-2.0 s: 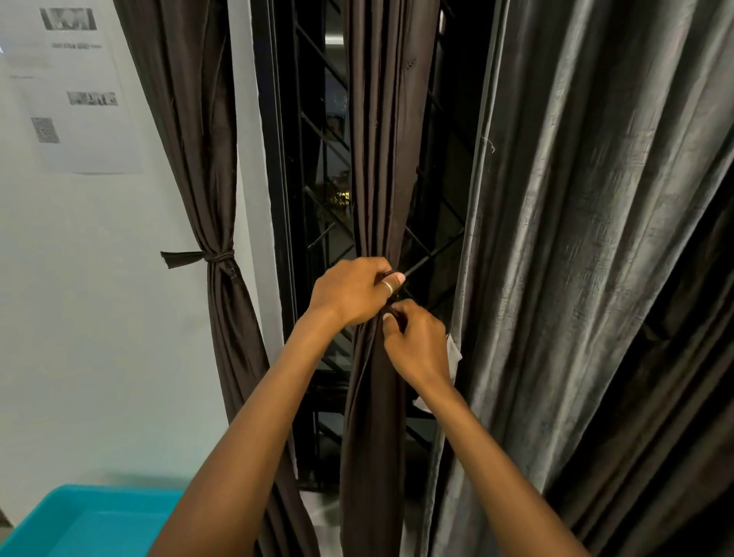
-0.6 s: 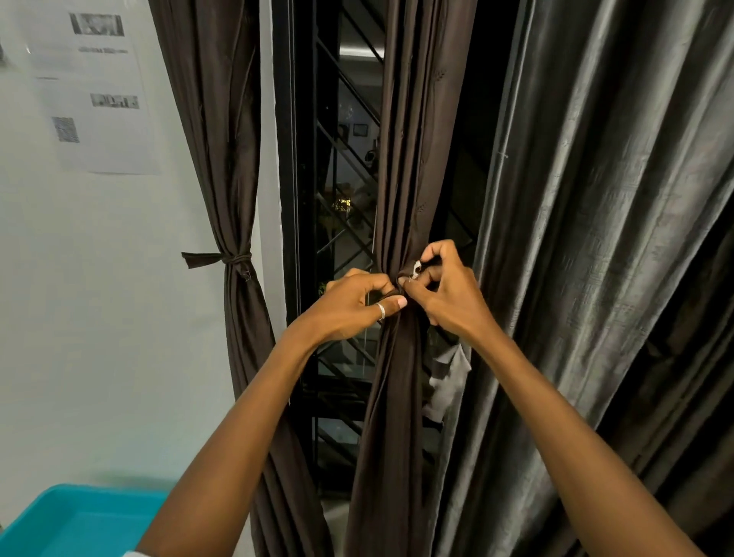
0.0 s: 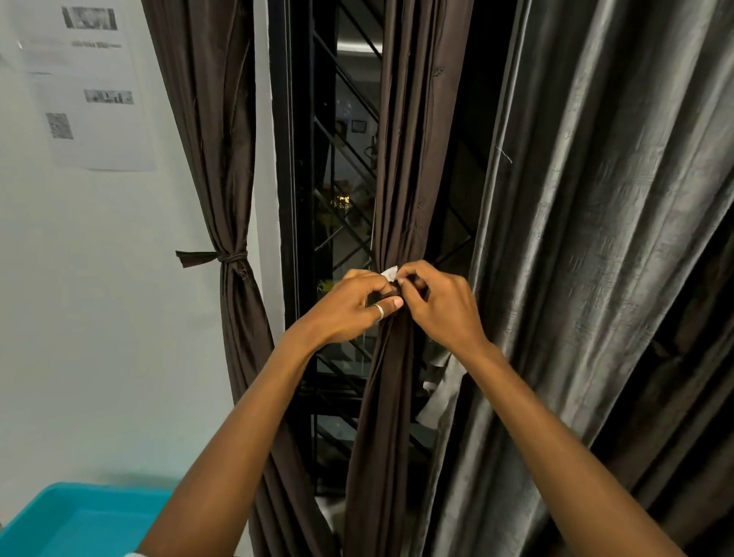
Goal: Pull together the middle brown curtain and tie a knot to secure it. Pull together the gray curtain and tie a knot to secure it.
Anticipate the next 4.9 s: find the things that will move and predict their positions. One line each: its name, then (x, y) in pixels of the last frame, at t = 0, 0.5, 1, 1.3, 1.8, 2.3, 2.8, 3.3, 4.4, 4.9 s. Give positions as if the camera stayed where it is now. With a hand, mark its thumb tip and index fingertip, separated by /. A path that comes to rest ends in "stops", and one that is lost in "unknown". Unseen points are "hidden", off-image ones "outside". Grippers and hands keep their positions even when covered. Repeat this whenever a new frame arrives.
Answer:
brown curtain: (400, 241) (396, 242) (401, 244) (399, 245) (392, 248) (388, 247) (388, 246) (393, 248) (390, 298) (390, 298)
brown fabric tieback: (395, 284) (398, 289) (400, 298) (399, 297) (395, 292) (391, 285) (391, 283) (399, 284) (393, 279) (393, 279)
gray fabric tieback: (443, 394) (443, 394) (443, 394) (443, 394) (443, 394) (443, 394) (443, 394) (443, 394) (443, 394) (568, 363)
left hand: (397, 302)/(394, 306) (395, 281)/(391, 295) (397, 282)/(392, 295) (394, 283)/(388, 297) (381, 289)/(378, 287) (365, 281)/(364, 280) (366, 281)/(365, 281) (386, 285)/(373, 280) (483, 338)/(464, 341) (476, 358)/(450, 353)
right hand: (404, 282)/(398, 274) (395, 299)/(405, 291) (386, 317)/(400, 315) (397, 312)/(401, 296) (414, 292)/(411, 283) (428, 280)/(426, 278) (425, 286)/(421, 285) (422, 295)/(425, 286) (555, 342)/(547, 343) (554, 370)/(545, 371)

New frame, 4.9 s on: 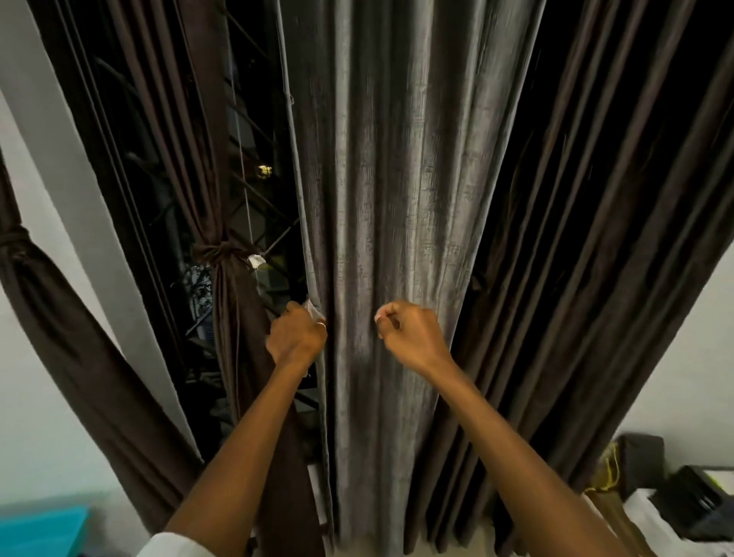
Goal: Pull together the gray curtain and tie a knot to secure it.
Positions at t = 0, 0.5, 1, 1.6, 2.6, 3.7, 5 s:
gray curtain: (390, 258) (390, 258) (388, 266) (402, 264) (388, 269) (398, 261) (399, 280)
gray fabric tieback: (313, 312) (309, 333) (311, 334) (327, 336) hidden hidden hidden
left hand: (322, 317)/(299, 316) (307, 335)/(313, 328) (306, 330)/(318, 335) (337, 332)/(339, 339) (328, 314)/(317, 342) (357, 317)/(332, 346) (340, 318)/(327, 347)
right hand: (382, 318)/(376, 320) (342, 311)/(367, 307) (366, 319)/(364, 305) (328, 343)/(345, 304) (385, 313)/(415, 287) (323, 361)/(317, 322) (411, 306)/(439, 287)

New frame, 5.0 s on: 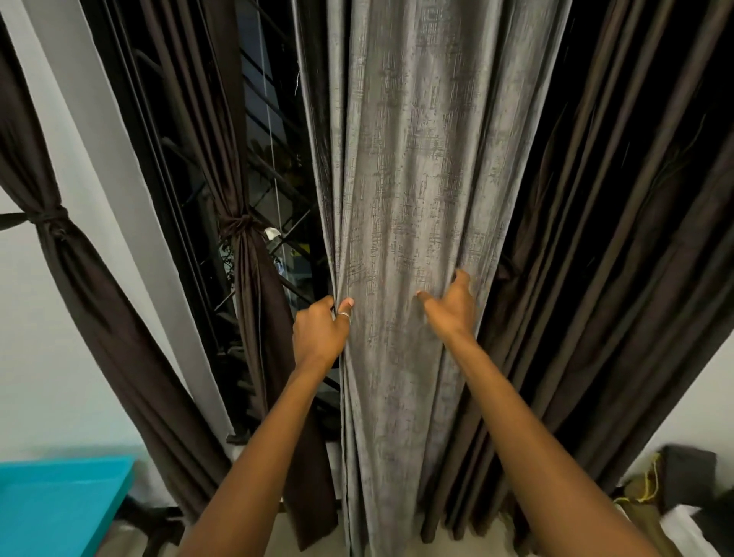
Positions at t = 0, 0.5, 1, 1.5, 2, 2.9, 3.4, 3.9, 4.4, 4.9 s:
gray curtain: (411, 264) (413, 264) (415, 261) (419, 260) (411, 261) (388, 262) (376, 259) (375, 258) (368, 251) (361, 253)
gray fabric tieback: hidden hidden (334, 387) hidden hidden (358, 381) (342, 378) hidden hidden hidden
left hand: (348, 299)/(333, 326) (355, 301)/(341, 329) (380, 298)/(366, 332) (361, 295)/(357, 327) (363, 297)/(358, 329) (373, 341)/(385, 315) (364, 294)/(386, 304) (397, 283)/(383, 308) (369, 289)/(358, 329) (358, 300)/(366, 319)
right hand: (421, 290)/(452, 272) (378, 310)/(380, 328) (356, 326)/(350, 329) (420, 326)/(426, 282) (450, 295)/(460, 275) (375, 294)/(375, 292) (364, 285)/(365, 279) (389, 308)/(362, 306) (406, 285)/(396, 281) (383, 299)/(368, 289)

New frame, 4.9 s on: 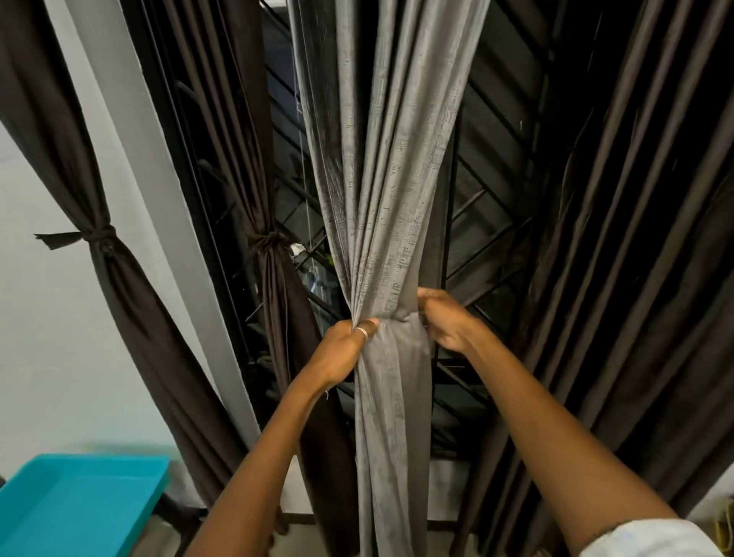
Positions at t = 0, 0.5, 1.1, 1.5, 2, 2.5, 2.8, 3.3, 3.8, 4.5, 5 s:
gray curtain: (382, 270) (386, 269) (384, 270) (394, 272) (405, 277) (405, 281) (400, 279) (393, 277) (392, 276) (388, 277) (384, 271)
gray fabric tieback: hidden hidden hidden hidden (459, 343) (376, 378) (398, 372) (411, 344) (403, 327) (397, 330) (388, 312)
left hand: (378, 318)/(386, 338) (374, 314)/(351, 341) (371, 316)/(359, 342) (379, 318)/(364, 339) (389, 316)/(356, 348) (410, 326)/(385, 343) (403, 311)/(407, 347) (400, 297)/(412, 326) (394, 313)/(410, 319) (392, 325)/(396, 328) (387, 339)/(375, 342)
right hand: (405, 316)/(390, 306) (395, 333)/(380, 328) (389, 328)/(382, 307) (416, 324)/(406, 318) (409, 314)/(419, 315) (420, 315)/(422, 317) (417, 315)/(409, 318) (413, 317)/(407, 308) (390, 345)/(408, 303) (410, 332)/(409, 328) (396, 312)/(398, 297)

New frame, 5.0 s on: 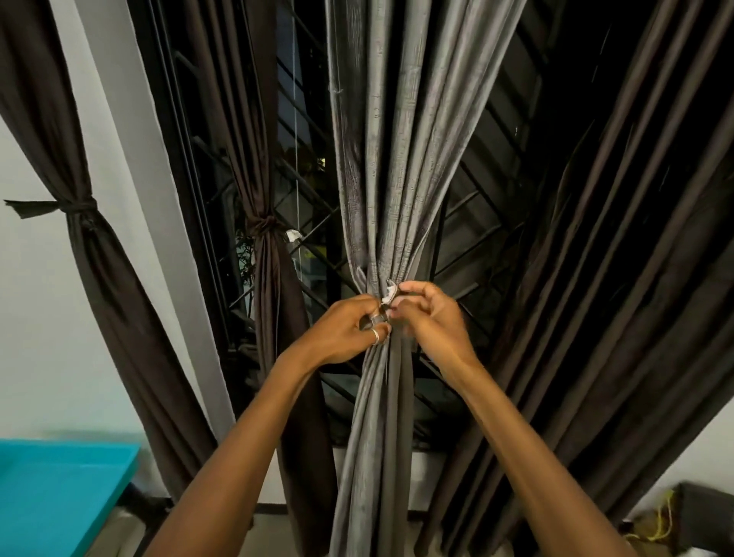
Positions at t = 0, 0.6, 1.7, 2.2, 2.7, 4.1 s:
left hand: (383, 329)/(372, 331) (383, 322)/(376, 328) (383, 299)/(372, 310) (386, 297)/(376, 315) (384, 299)/(384, 303) (371, 298)/(371, 303)
right hand: (396, 302)/(398, 287) (393, 329)/(383, 301) (384, 327)/(391, 301) (400, 323)/(404, 299) (403, 318)/(410, 314) (423, 312)/(427, 310)

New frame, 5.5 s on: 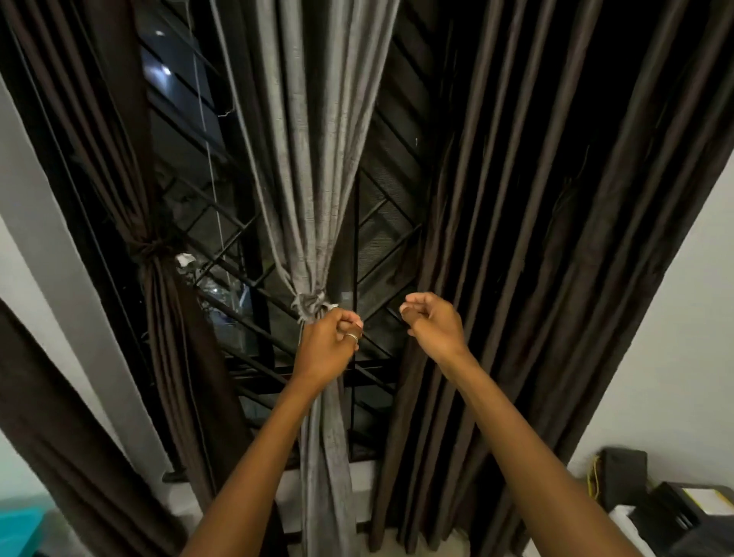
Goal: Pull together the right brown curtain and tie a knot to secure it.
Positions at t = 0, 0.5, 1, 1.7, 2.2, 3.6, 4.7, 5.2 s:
wide dark brown curtain: (533, 270) (533, 270) (532, 253) (533, 242) (530, 246) (530, 248) (542, 245) (539, 246)
left hand: (353, 327)/(361, 326) (451, 276)/(422, 263) (437, 246)/(428, 251) (434, 255)/(442, 249) (443, 256)/(465, 259) (452, 240)/(457, 268) (457, 234)/(460, 264) (467, 238)/(469, 270)
right hand: (403, 306)/(404, 299) (481, 277)/(478, 267) (458, 247)/(490, 234) (453, 259)/(443, 241) (454, 266)/(447, 243) (476, 256)/(469, 252) (550, 223)/(574, 196) (501, 250)/(493, 243)

